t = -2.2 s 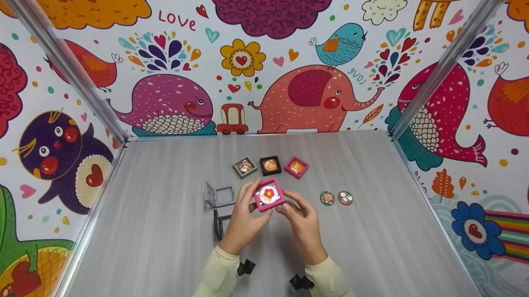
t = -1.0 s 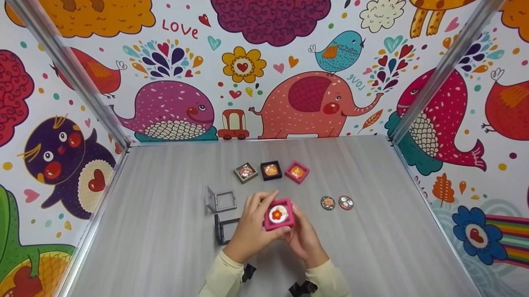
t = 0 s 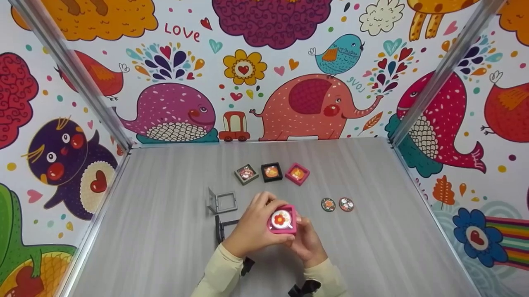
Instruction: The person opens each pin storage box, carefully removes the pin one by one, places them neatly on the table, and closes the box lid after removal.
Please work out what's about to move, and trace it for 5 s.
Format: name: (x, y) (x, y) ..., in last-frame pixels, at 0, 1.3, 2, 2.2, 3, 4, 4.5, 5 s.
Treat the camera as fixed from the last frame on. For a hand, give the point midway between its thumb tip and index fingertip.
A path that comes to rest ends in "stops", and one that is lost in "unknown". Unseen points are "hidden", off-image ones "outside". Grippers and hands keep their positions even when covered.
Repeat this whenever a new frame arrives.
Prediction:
pink pin box: (282, 219) (273, 192) (267, 191) (267, 192) (184, 190) (195, 199) (187, 193) (187, 193)
white pin with red flower: (281, 219) (272, 192) (273, 191) (273, 193) (312, 185) (309, 201) stops
left hand: (293, 225) (281, 188) (264, 187) (264, 186) (177, 190) (183, 201) (171, 210) (160, 216)
right hand: (287, 216) (280, 192) (273, 192) (270, 195) (305, 189) (305, 207) (303, 183) (297, 176)

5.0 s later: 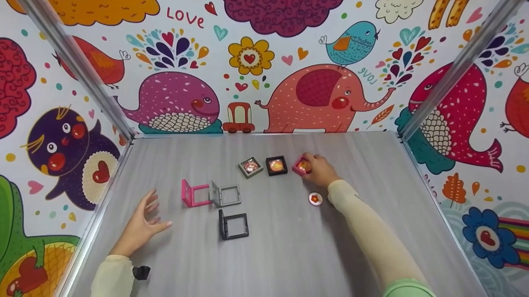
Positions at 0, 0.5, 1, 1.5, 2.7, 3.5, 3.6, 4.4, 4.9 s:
pink pin box: (303, 167) (296, 151) (275, 171) (275, 166) (279, 164) (280, 162) stops
orange round pin: (304, 167) (297, 151) (275, 171) (276, 167) (279, 165) (281, 162) (281, 162) (286, 161) (285, 158)
left hand: (163, 209) (205, 163) (277, 174) (280, 174) (287, 170) (292, 164) (292, 163) (283, 153) (274, 150)
right hand: (302, 170) (295, 156) (276, 177) (286, 159) (282, 162) (287, 161) (287, 161) (288, 158) (291, 154)

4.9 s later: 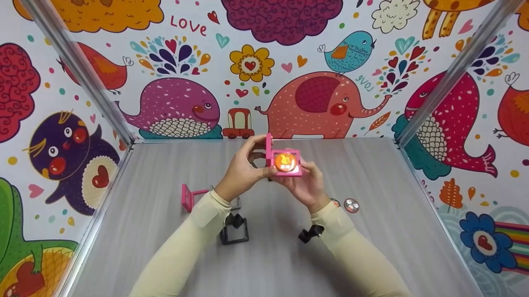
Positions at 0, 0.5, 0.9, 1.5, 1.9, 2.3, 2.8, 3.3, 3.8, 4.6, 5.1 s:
pink pin box: (283, 160) (276, 164) (274, 169) (241, 175) (225, 184) (204, 198) (188, 223) (192, 230) stops
orange round pin: (286, 162) (280, 166) (277, 170) (289, 164) (297, 173) (297, 189) (293, 200) (293, 203) stops
black pin box: hidden hidden hidden (276, 170) (276, 170) (276, 170) (276, 170) (276, 170) (276, 170) (275, 171) (283, 181)
orange and yellow round pin: hidden hidden hidden (276, 170) (276, 170) (276, 170) (276, 170) (276, 170) (276, 170) (275, 171) (283, 181)
left hand: (275, 154) (271, 158) (268, 165) (232, 173) (213, 185) (191, 201) (176, 227) (182, 233) (184, 234) (182, 237) (161, 227)
right hand: (292, 159) (278, 167) (274, 175) (285, 169) (291, 177) (291, 194) (288, 206) (289, 209) (288, 201) (276, 174) (284, 186)

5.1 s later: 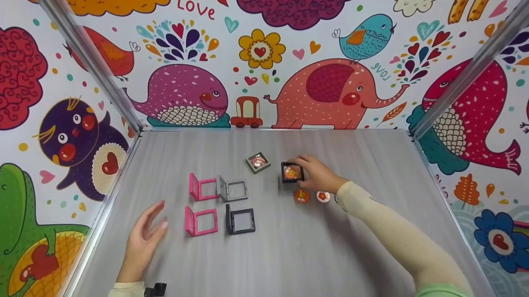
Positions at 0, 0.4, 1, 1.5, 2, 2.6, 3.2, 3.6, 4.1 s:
black pin box: (292, 172) (298, 188) (293, 195) (295, 183) (297, 182) (294, 186) (292, 187) (297, 177) (293, 176)
orange and yellow round pin: (292, 172) (298, 188) (293, 195) (295, 183) (296, 182) (294, 186) (291, 187) (300, 180) (295, 179)
left hand: (169, 216) (206, 204) (287, 199) (289, 187) (291, 185) (299, 188) (303, 190) (293, 174) (284, 172)
right hand: (292, 177) (297, 193) (296, 201) (317, 174) (308, 177) (303, 186) (299, 188) (307, 178) (302, 173)

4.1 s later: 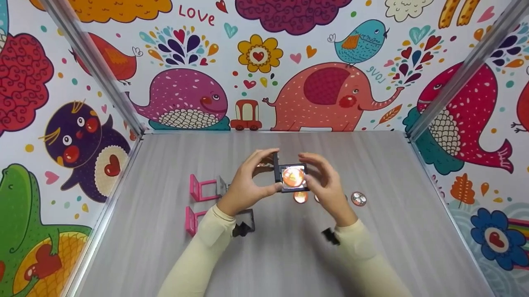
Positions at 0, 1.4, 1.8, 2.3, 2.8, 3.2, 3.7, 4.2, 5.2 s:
black pin box: (290, 175) (273, 191) (275, 190) (277, 177) stops
orange and yellow round pin: (293, 177) (311, 194) (312, 209) (315, 213) stops
olive green pin box: (257, 162) (257, 162) (257, 162) (257, 162) (257, 162) (265, 162) (265, 160) (271, 139) (306, 175)
red and white patterned pin: (257, 163) (257, 163) (257, 163) (257, 163) (257, 163) (260, 157) (264, 149) (267, 141) (300, 178)
left hand: (281, 171) (264, 187) (262, 185) (264, 173) (260, 155) (264, 167) (262, 168) (273, 148) (306, 182)
right hand: (299, 172) (305, 200) (307, 212) (309, 216) (307, 210) (316, 208) (327, 199) (327, 190) (307, 176)

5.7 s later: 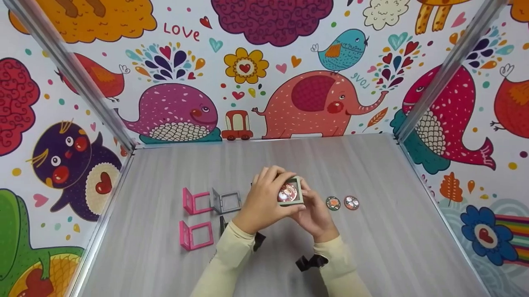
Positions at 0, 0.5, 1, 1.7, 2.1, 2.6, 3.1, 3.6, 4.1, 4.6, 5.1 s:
olive green pin box: (288, 192) (289, 191) (286, 185) (287, 186) (288, 187) (290, 190) (283, 194) (277, 206) (268, 225) stops
red and white patterned pin: (288, 193) (288, 192) (284, 187) (287, 188) (291, 190) (291, 191) (287, 195) (298, 198) (329, 201) (333, 220) (336, 220)
left hand: (301, 195) (303, 196) (297, 188) (292, 186) (287, 186) (280, 186) (277, 191) (273, 205) (266, 224) (263, 224) (248, 235)
right hand: (296, 187) (295, 188) (294, 184) (296, 184) (298, 184) (298, 186) (287, 197) (294, 198) (322, 205) (330, 223) (333, 226)

